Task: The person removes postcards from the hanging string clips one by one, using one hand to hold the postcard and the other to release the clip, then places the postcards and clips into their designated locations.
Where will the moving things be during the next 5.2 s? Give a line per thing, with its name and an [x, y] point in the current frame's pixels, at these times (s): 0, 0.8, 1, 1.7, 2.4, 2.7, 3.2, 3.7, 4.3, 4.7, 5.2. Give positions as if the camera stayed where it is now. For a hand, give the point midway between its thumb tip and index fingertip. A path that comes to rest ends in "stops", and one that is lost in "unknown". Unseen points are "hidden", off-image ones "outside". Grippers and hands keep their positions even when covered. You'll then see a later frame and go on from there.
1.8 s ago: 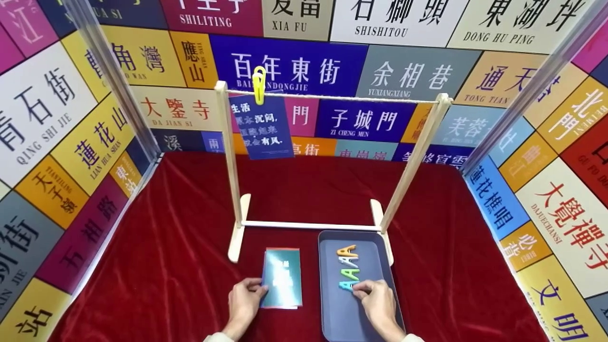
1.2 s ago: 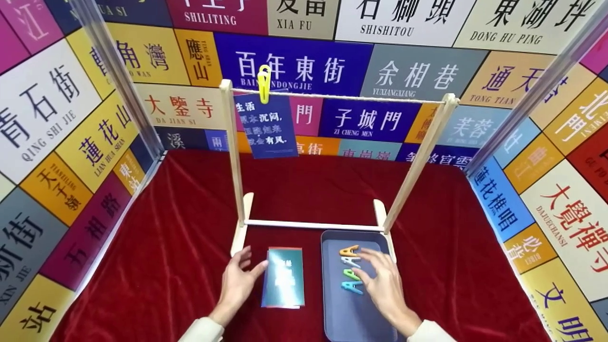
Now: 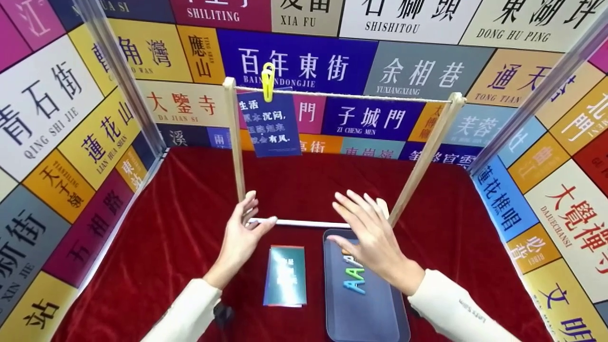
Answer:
yellow plastic clip: [269, 83] [269, 83] [269, 83] [269, 83] [269, 83] [269, 83] [269, 83] [269, 83] [269, 81] [271, 76] [275, 63]
left hand: [270, 202] [271, 176] [272, 170] [268, 155] [269, 143] [271, 141] [276, 142] [277, 143] [275, 145] [276, 147] [276, 154]
right hand: [337, 215] [319, 187] [315, 180] [307, 145] [288, 114] [285, 97] [273, 75] [263, 63] [263, 67] [267, 63] [270, 48]

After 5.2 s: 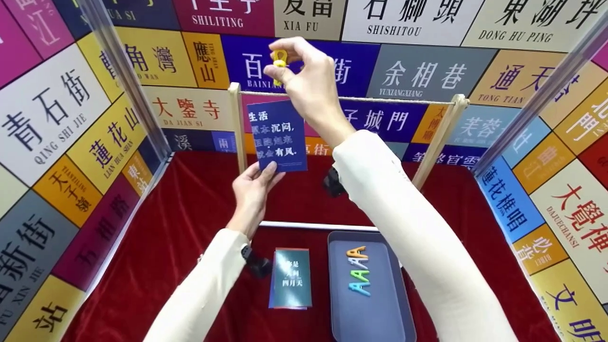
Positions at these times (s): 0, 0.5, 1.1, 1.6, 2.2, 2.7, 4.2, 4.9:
dark blue postcard with white text: [277, 137] [276, 143] [271, 152] [274, 162] [281, 172] [279, 188] [289, 229] [292, 248]
yellow plastic clip: [279, 67] [290, 72] [303, 89] [323, 108] [337, 128] [350, 162] [363, 223] [360, 245]
left hand: [281, 157] [277, 164] [270, 173] [273, 182] [279, 191] [278, 209] [282, 247] [287, 263]
right hand: [274, 54] [292, 62] [310, 81] [331, 101] [351, 122] [363, 155] [374, 220] [371, 242]

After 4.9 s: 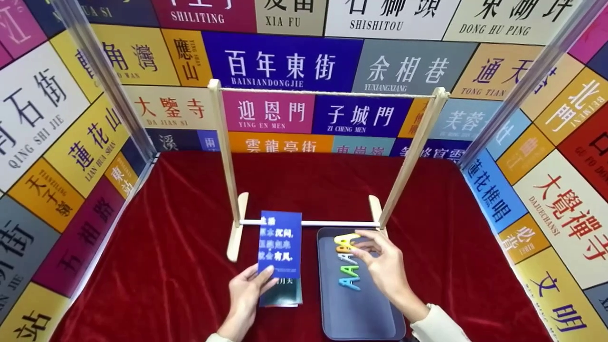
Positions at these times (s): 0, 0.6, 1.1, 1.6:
dark blue postcard with white text: [280, 245] [278, 261] [278, 270] [276, 272]
yellow plastic clip: [347, 240] [348, 267] [348, 282] [349, 293]
left hand: [275, 261] [275, 276] [277, 282] [272, 283]
right hand: [358, 236] [361, 261] [360, 280] [360, 287]

